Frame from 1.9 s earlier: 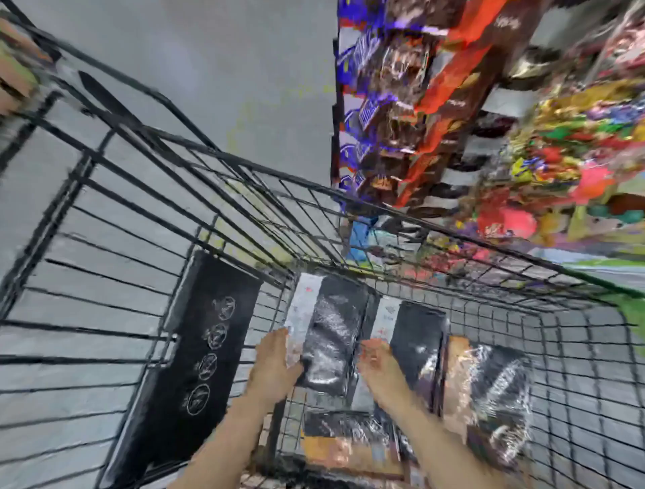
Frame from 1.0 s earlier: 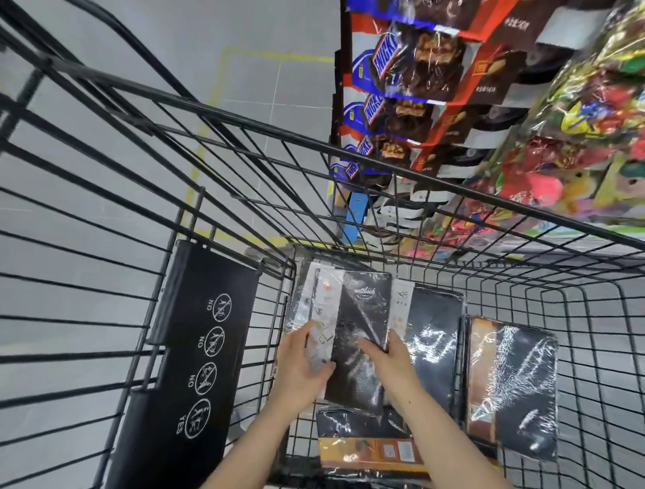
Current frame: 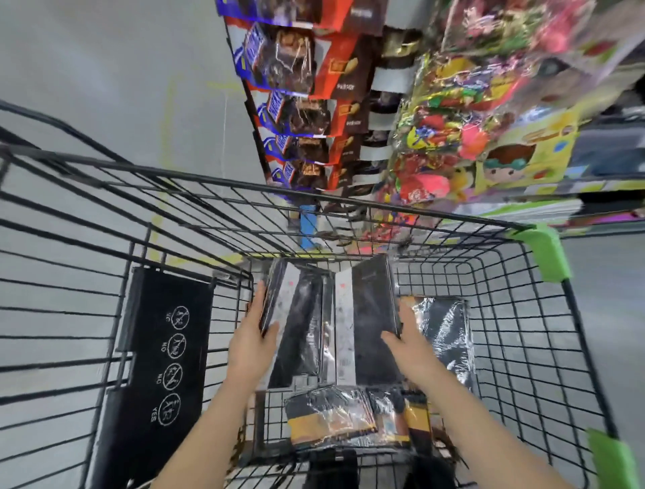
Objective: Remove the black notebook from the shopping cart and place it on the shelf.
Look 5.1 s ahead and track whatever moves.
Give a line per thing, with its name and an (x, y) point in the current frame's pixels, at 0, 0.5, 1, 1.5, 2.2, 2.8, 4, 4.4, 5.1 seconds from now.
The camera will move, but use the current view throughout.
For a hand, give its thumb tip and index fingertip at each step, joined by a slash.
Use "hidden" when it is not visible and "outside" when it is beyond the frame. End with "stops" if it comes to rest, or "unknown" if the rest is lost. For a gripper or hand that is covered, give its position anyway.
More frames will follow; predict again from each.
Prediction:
black notebook with white band: (365, 323) (562, 329) outside outside outside outside hidden hidden hidden
black notebook with white band: (294, 323) (385, 346) outside outside (636, 174) (581, 162) outside outside outside
left hand: (276, 320)/(259, 281) (366, 334)/(344, 274) outside outside outside/(626, 138) (592, 168)/(602, 137) outside outside outside/(627, 85)
right hand: (385, 329)/(397, 294) (609, 327)/(605, 272) outside outside outside outside outside outside outside

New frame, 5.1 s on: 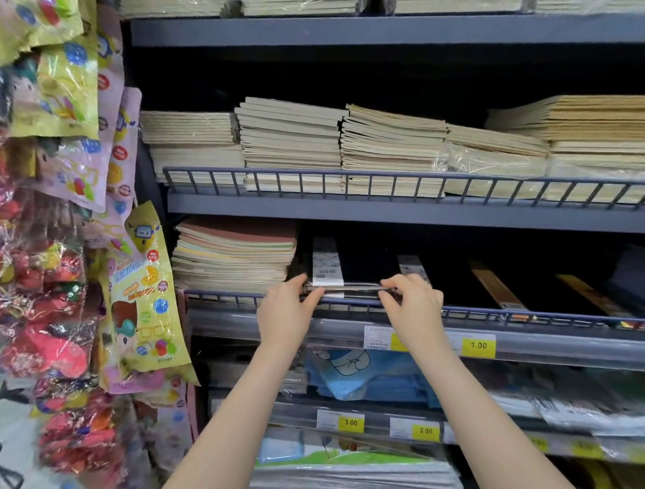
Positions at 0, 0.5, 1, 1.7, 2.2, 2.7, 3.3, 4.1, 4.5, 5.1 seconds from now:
black notebook with white band: (348, 267) (361, 274) stops
left hand: (320, 282)/(300, 265) (323, 291)/(303, 266) (309, 293)/(286, 273) unknown
right hand: (383, 288)/(380, 281) (380, 294)/(388, 273) (363, 310)/(364, 297) unknown

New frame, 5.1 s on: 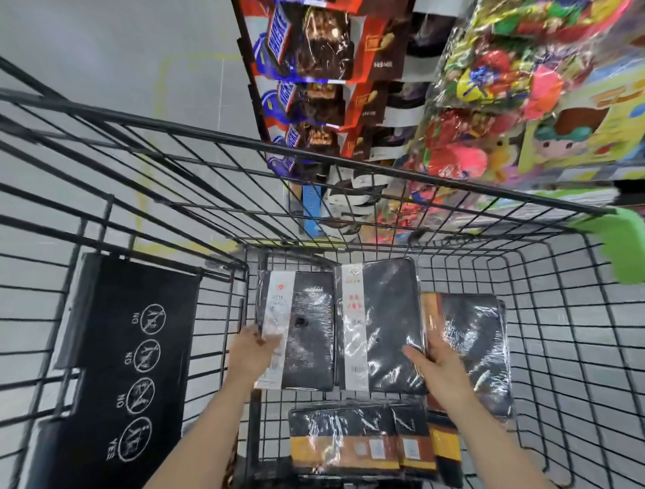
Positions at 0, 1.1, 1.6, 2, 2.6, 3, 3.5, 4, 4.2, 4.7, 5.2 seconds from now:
black 25K notebook with white band: (380, 325) (404, 336) outside outside outside outside outside outside outside stops
black notebook with white band: (296, 329) (305, 322) (510, 336) outside outside outside outside outside outside outside outside
left hand: (276, 334)/(263, 327) (290, 317)/(280, 308) (545, 343)/(516, 357) outside outside outside outside outside outside outside outside
right hand: (402, 346)/(409, 328) (434, 361)/(436, 339) outside outside outside outside outside outside outside outside outside

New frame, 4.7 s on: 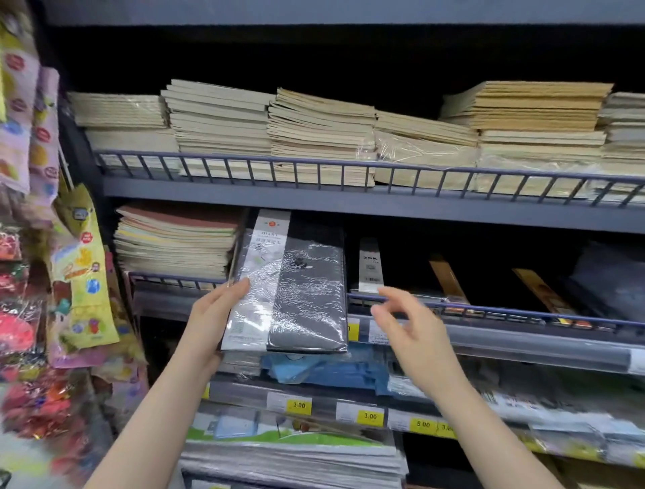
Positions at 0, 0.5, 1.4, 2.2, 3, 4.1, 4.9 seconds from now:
black notebook with white band: (289, 282) (315, 257) (295, 254) stops
left hand: (256, 284)/(258, 284) (274, 290)/(258, 251) (257, 269)/(248, 245) unknown
right hand: (374, 307)/(374, 283) (342, 278)/(363, 248) (331, 282)/(340, 252) (236, 368)/(215, 383) unknown

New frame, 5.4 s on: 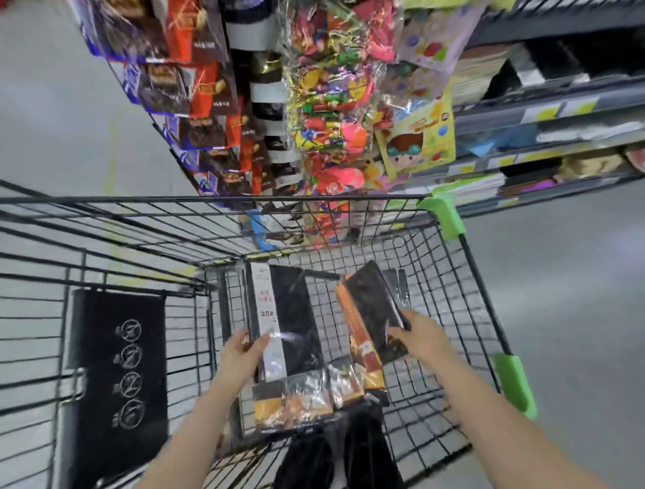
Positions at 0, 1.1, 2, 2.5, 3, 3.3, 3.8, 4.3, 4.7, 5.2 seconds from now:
black 25K notebook with white band: (282, 319) outside outside outside (613, 79) (594, 79) (604, 76) (633, 77) (627, 66) (610, 53)
black notebook with orange band: (371, 315) outside outside outside (632, 53) (635, 53) stops
left hand: (271, 331)/(248, 324) outside/(643, 234) outside outside (614, 88)/(596, 86) (585, 95)/(583, 92) (597, 88)/(590, 86) (615, 82)/(610, 82) (586, 81)/(588, 68) (583, 87)/(570, 72)
right hand: (387, 327)/(391, 320) outside outside outside outside outside outside/(644, 64) outside outside (623, 65)/(623, 58)

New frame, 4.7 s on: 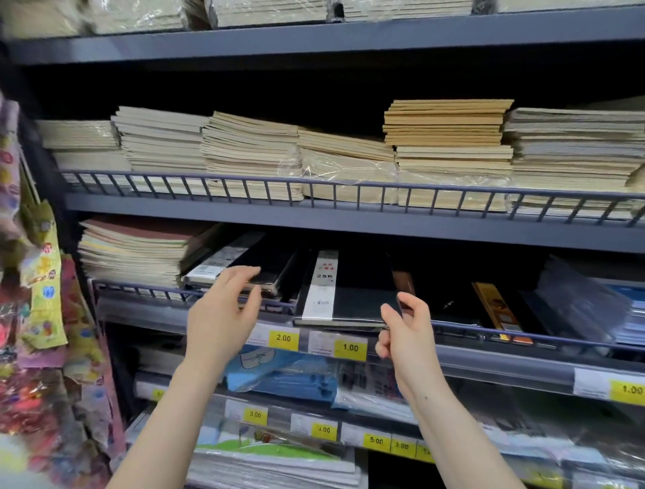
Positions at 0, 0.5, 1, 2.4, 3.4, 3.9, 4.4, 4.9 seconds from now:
black 25K notebook with white band: (348, 289) (337, 275) (342, 282) stops
left hand: (256, 285)/(259, 270) (272, 297)/(262, 278) (242, 298)/(242, 291) unknown
right hand: (385, 305)/(393, 290) (352, 289)/(375, 287) (361, 289)/(373, 279) unknown

